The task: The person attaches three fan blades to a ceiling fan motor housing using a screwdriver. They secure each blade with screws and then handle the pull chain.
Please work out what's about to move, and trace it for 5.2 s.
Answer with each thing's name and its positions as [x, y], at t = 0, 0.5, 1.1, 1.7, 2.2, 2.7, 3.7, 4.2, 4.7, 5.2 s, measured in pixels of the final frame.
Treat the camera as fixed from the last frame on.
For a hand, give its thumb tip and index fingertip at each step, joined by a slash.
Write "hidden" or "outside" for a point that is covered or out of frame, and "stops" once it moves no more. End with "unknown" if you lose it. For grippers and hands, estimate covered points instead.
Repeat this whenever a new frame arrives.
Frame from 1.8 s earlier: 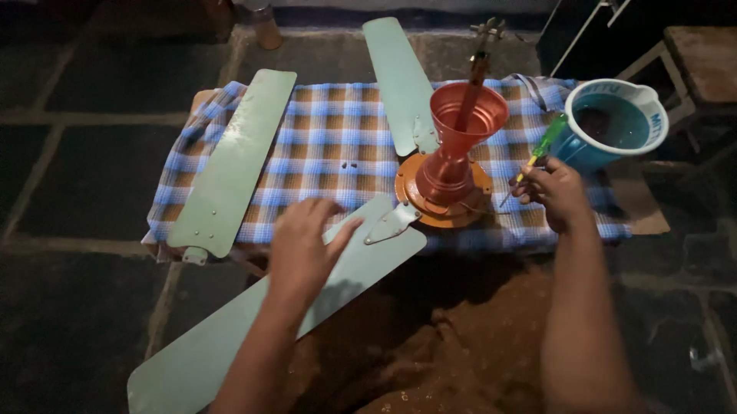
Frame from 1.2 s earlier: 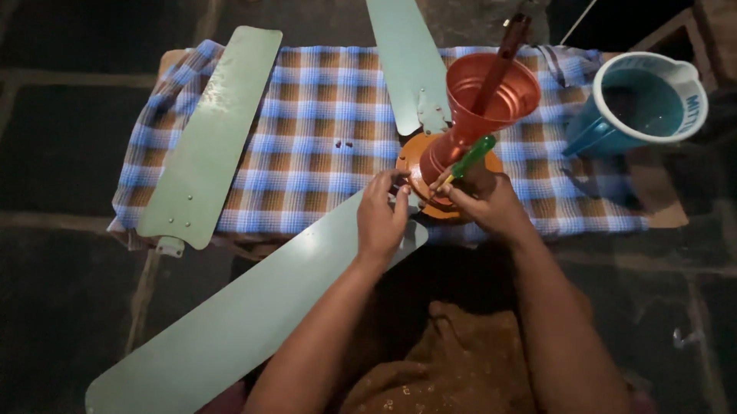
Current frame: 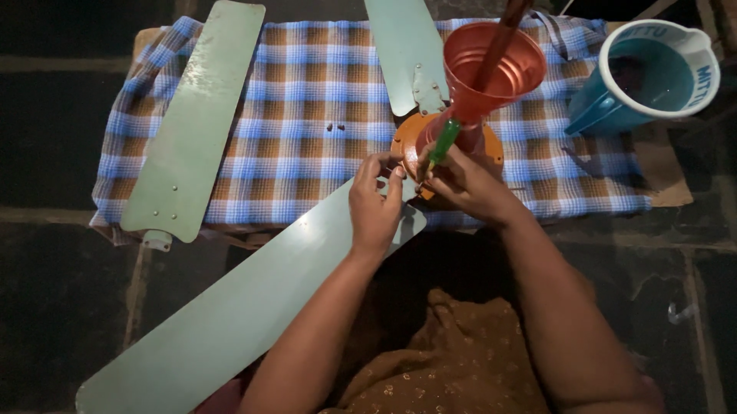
green-handled screwdriver: [440, 151] [437, 140] [435, 154] [430, 153] [439, 155] [432, 151] [418, 151] [417, 147] stops
left hand: [400, 169]/[398, 159] [453, 145]/[455, 110] [442, 162]/[455, 132] [433, 156]/[447, 128] [442, 162]/[456, 134] [436, 158]/[442, 131] [425, 154]/[417, 128] [425, 151]/[415, 124] [422, 149]/[426, 114] [419, 157]/[430, 121]
right hand: [430, 182]/[425, 157] [431, 180]/[424, 165] [433, 185]/[427, 167] [431, 180]/[422, 165] [432, 179]/[427, 166] [434, 180]/[426, 160] [417, 174]/[414, 166] [414, 172]/[414, 165] [414, 166]/[411, 150] [415, 168]/[410, 155]

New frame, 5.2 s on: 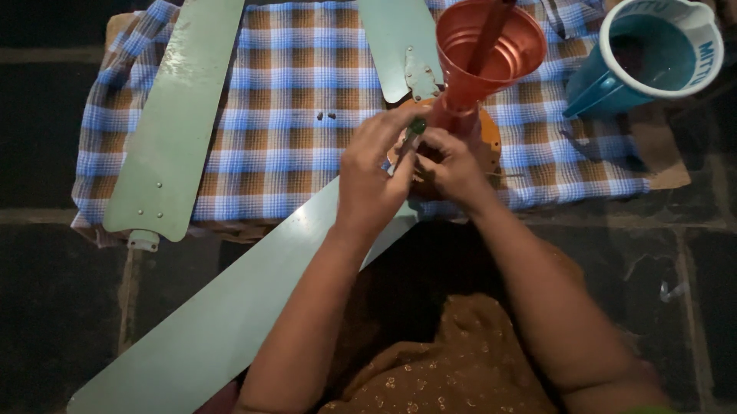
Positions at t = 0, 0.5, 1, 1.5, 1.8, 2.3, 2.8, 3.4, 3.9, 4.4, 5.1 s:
green-handled screwdriver: [415, 131] [414, 132] [415, 133] [411, 135] [411, 132] [428, 130] [516, 109] [513, 127] [531, 149] [421, 111] [407, 117]
pale green fan blade: [236, 298] [236, 298] [236, 298] [236, 298] [236, 298] [236, 298] [246, 295] [231, 191] [239, 216] [233, 220] [233, 220]
left hand: [414, 147]/[424, 108] [410, 146]/[424, 107] [416, 146]/[422, 114] [420, 146]/[417, 111] [411, 140]/[418, 109] [429, 149]/[404, 87] [431, 203]/[393, 144] [404, 185]/[405, 122] [406, 188]/[395, 127] [405, 111]/[405, 83] [411, 118]/[407, 90]
right hand: [410, 156]/[404, 143] [412, 155]/[407, 142] [409, 157]/[405, 147] [416, 154]/[410, 141] [413, 157]/[406, 147] [419, 149]/[413, 137] [509, 124]/[502, 118] [522, 132]/[512, 140] [545, 161]/[531, 163] [416, 147]/[415, 128] [413, 155]/[405, 129]

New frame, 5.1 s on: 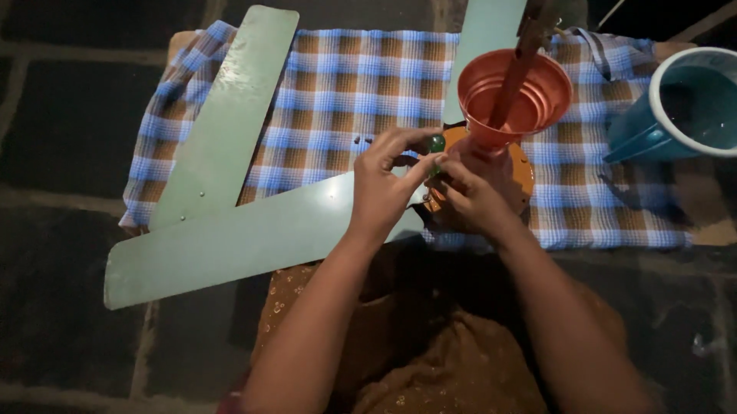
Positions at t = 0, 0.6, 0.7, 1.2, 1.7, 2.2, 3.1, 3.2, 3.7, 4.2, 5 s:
green-handled screwdriver: [435, 152] [438, 155] [440, 155] [437, 158] [442, 149] [431, 145] [429, 149] [429, 149] [404, 132] [322, 142] [305, 151]
pale green fan blade: [226, 122] [226, 122] [226, 122] [226, 122] [226, 122] [226, 122] [226, 122] [226, 122] [226, 122] [226, 122] [226, 104]
left hand: [440, 156]/[438, 130] [441, 153]/[443, 120] [441, 154]/[448, 122] [444, 157]/[449, 131] [444, 158]/[448, 129] [439, 150]/[436, 125] [432, 146]/[439, 124] [434, 149]/[437, 127] [414, 142]/[422, 120] [323, 135]/[326, 127] [200, 180]/[165, 173]
right hand: [438, 186]/[431, 160] [431, 179]/[429, 148] [431, 179]/[429, 153] [431, 176]/[434, 168] [434, 173]/[428, 155] [432, 168]/[428, 156] [423, 168]/[421, 150] [425, 168]/[424, 151] [426, 164]/[424, 142] [419, 172]/[417, 147] [411, 178]/[406, 150]

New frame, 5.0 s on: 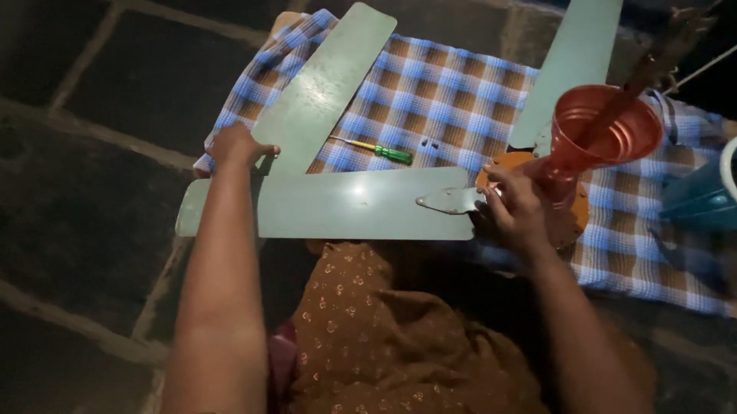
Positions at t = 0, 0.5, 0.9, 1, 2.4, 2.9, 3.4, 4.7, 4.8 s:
pale green fan blade: [322, 92] [279, 48] hidden hidden outside outside outside outside outside
left hand: [277, 154]/[247, 142] [226, 87]/[218, 84] [266, 149]/[260, 163] [429, 268]/[430, 282] [439, 140]/[437, 131] [451, 131]/[440, 133] [649, 318]/[653, 299] [624, 275]/[611, 275] [620, 272]/[606, 274]
right hand: [484, 194]/[487, 167] [490, 201]/[492, 179] outside/[667, 218] outside outside outside outside outside outside

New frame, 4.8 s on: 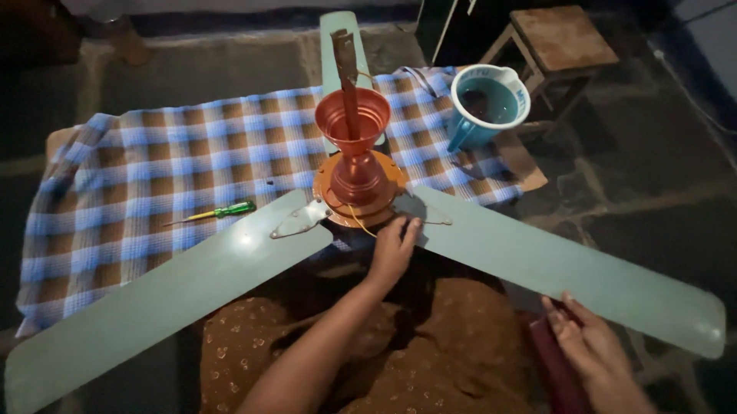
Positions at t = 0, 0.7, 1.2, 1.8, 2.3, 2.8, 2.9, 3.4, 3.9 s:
pale green fan blade: [561, 265] [538, 302] [537, 305] [522, 293] [527, 292] [526, 291] [526, 291] [525, 290] [531, 291]
pale green fan blade: [169, 294] [169, 294] [169, 294] [169, 294] [169, 276] [169, 268] [167, 262] stops
left hand: [417, 221]/[414, 226] [416, 227]/[405, 233] [419, 229]/[415, 234] [387, 229]/[395, 252] [361, 214]/[374, 234] [356, 215]/[371, 230] [355, 217]/[368, 227] [395, 232]/[405, 238] [399, 232]/[412, 241]
right hand: [567, 297]/[560, 294] [492, 321]/[477, 314] [420, 240]/[421, 224] [488, 230]/[493, 230] [484, 226]/[490, 226] [482, 223]/[487, 223] [481, 223]/[486, 223] [481, 223]/[485, 223] [445, 203]/[443, 197]

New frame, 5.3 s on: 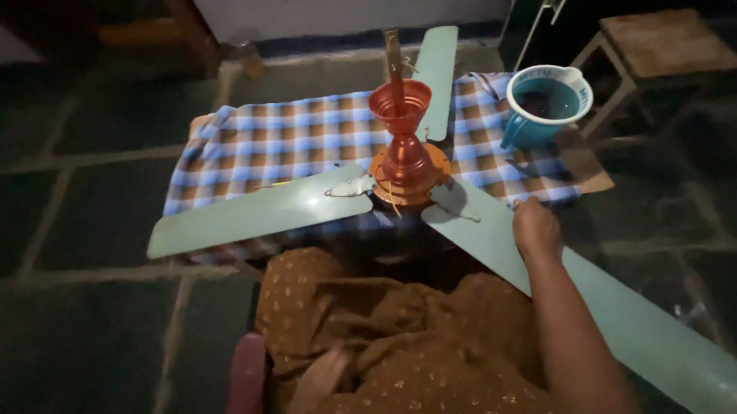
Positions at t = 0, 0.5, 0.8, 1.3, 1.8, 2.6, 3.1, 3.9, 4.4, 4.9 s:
pale green fan blade: [585, 299] [586, 293] [584, 292] [578, 290] [582, 290] [577, 287] [570, 278] [546, 256] stops
left hand: [378, 327]/[377, 313] [365, 387]/[358, 368] [372, 392]/[365, 373] [378, 388]/[371, 369] [379, 381]/[371, 362] [357, 356]/[350, 336] [431, 226]/[428, 241] [434, 221]/[447, 242] stops
right hand: [519, 202]/[526, 211] [516, 201]/[522, 210] [516, 202]/[521, 213] [513, 203]/[518, 214] [513, 202]/[520, 213] [512, 203]/[518, 211] [509, 204]/[521, 212] [504, 191]/[513, 193] [494, 196]/[503, 199] [493, 194]/[502, 198]

